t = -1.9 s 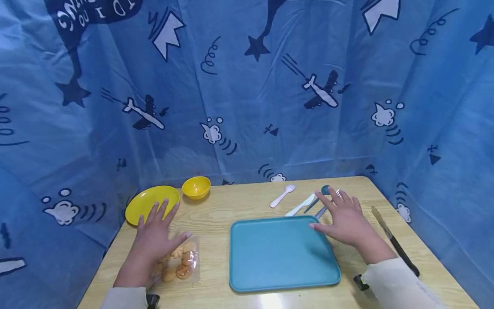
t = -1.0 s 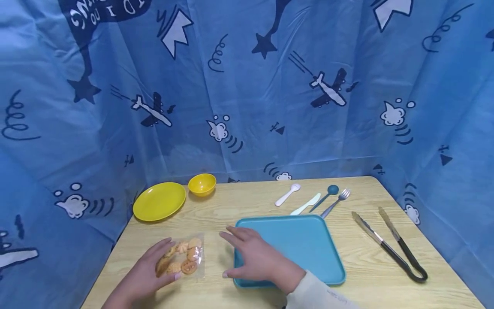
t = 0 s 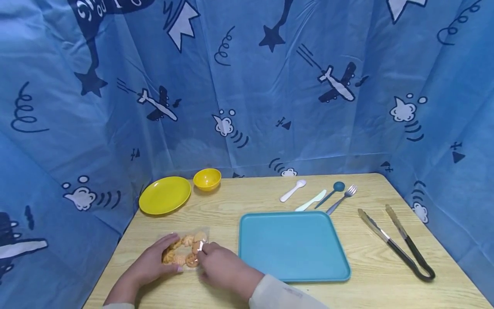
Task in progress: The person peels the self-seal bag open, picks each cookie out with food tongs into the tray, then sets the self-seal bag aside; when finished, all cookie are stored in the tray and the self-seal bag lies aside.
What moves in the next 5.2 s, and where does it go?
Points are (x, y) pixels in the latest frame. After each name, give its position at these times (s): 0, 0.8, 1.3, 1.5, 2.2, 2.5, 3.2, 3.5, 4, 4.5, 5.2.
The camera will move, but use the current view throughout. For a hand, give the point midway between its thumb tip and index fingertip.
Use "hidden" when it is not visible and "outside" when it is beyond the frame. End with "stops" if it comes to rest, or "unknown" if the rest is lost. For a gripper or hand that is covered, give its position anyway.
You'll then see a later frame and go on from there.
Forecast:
right hand: (203, 259) (207, 259) (215, 255) (216, 256) (203, 245) (205, 243) (218, 239) (216, 237) (207, 234) (217, 232) (214, 248)

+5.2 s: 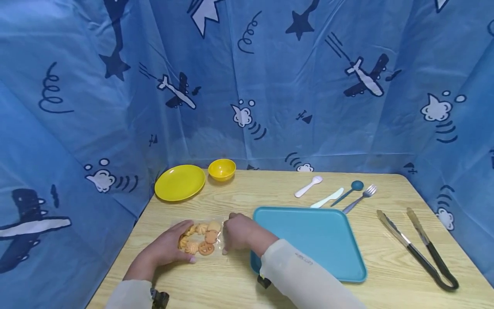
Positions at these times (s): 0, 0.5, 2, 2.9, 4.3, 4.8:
left hand: (198, 234) (194, 231) (188, 228) (186, 224) stops
right hand: (228, 239) (229, 240) (229, 239) (227, 236) (271, 217) (356, 209)

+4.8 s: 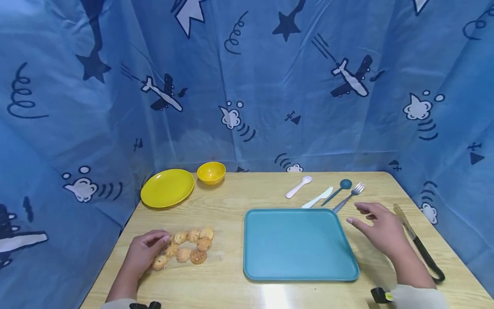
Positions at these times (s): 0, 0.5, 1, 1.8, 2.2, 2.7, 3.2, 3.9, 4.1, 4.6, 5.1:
metal tongs with black handles: (411, 241) (411, 241) (410, 237) (409, 227) (387, 214) (328, 213) (269, 235) (243, 239) (240, 239) (242, 238) (278, 229)
round orange-brown cookie: (204, 245) (204, 245) (204, 245) (204, 245) (204, 245) (204, 245) (204, 245) (204, 245) (204, 245) (206, 242) (243, 225)
right hand: (346, 208) (398, 220) (400, 230) (403, 229) (381, 215) (328, 214) (271, 234) (244, 237) (242, 237) (243, 235) (279, 227)

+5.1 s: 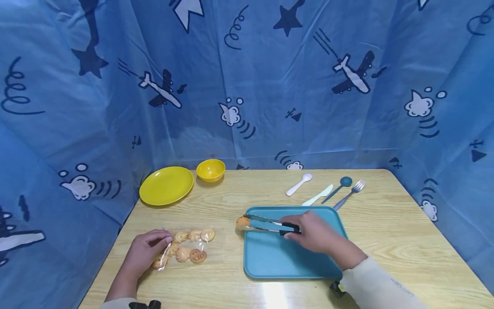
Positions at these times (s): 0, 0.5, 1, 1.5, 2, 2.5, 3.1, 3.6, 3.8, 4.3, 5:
metal tongs with black handles: (279, 227) (294, 226) (282, 226) (250, 237) (242, 238) (239, 237) (247, 237) (298, 228) (307, 229) stops
round orange-brown cookie: (243, 223) (258, 221) stops
round pale cookie: (208, 235) (208, 235) (208, 235) (208, 235) (208, 235) (209, 235) (216, 235) (264, 220) (273, 220) stops
right hand: (279, 225) (292, 224) (281, 224) (252, 234) (243, 234) (240, 233) (249, 234) (296, 227) (305, 227) (308, 228) (303, 226)

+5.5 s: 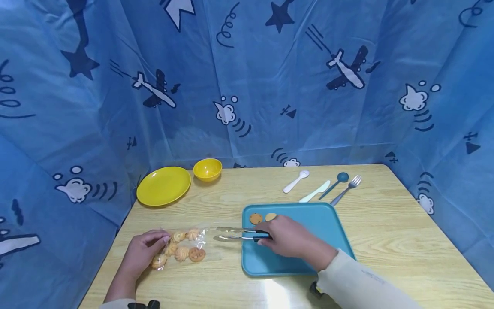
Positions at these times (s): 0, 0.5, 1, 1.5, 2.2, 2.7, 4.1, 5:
metal tongs with black handles: (253, 234) (227, 236) (223, 235) (225, 233) (240, 234) (289, 231) (310, 229) (244, 237)
flower-shaped golden cookie: (193, 234) (193, 234) (193, 234) (195, 231) (207, 234) (252, 223) (289, 220) (289, 220)
right hand: (255, 232) (230, 233) (225, 232) (227, 231) (241, 232) (287, 229) (308, 227) (246, 234)

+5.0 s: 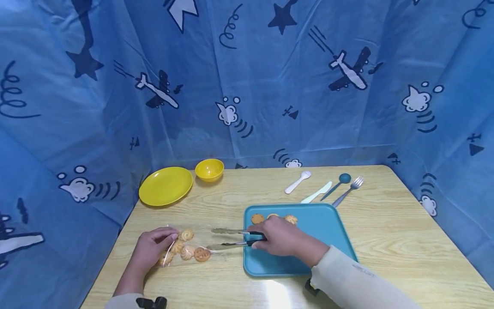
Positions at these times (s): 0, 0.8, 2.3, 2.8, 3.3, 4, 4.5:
metal tongs with black handles: (246, 238) (241, 235) (253, 237) (298, 229) (346, 230) (332, 228) (266, 236)
round patterned brown cookie: (201, 254) (206, 247) (218, 237) (260, 219) (308, 216) (308, 221) (308, 221)
right hand: (248, 235) (241, 232) (254, 234) (296, 226) (342, 228) (328, 227) (266, 234)

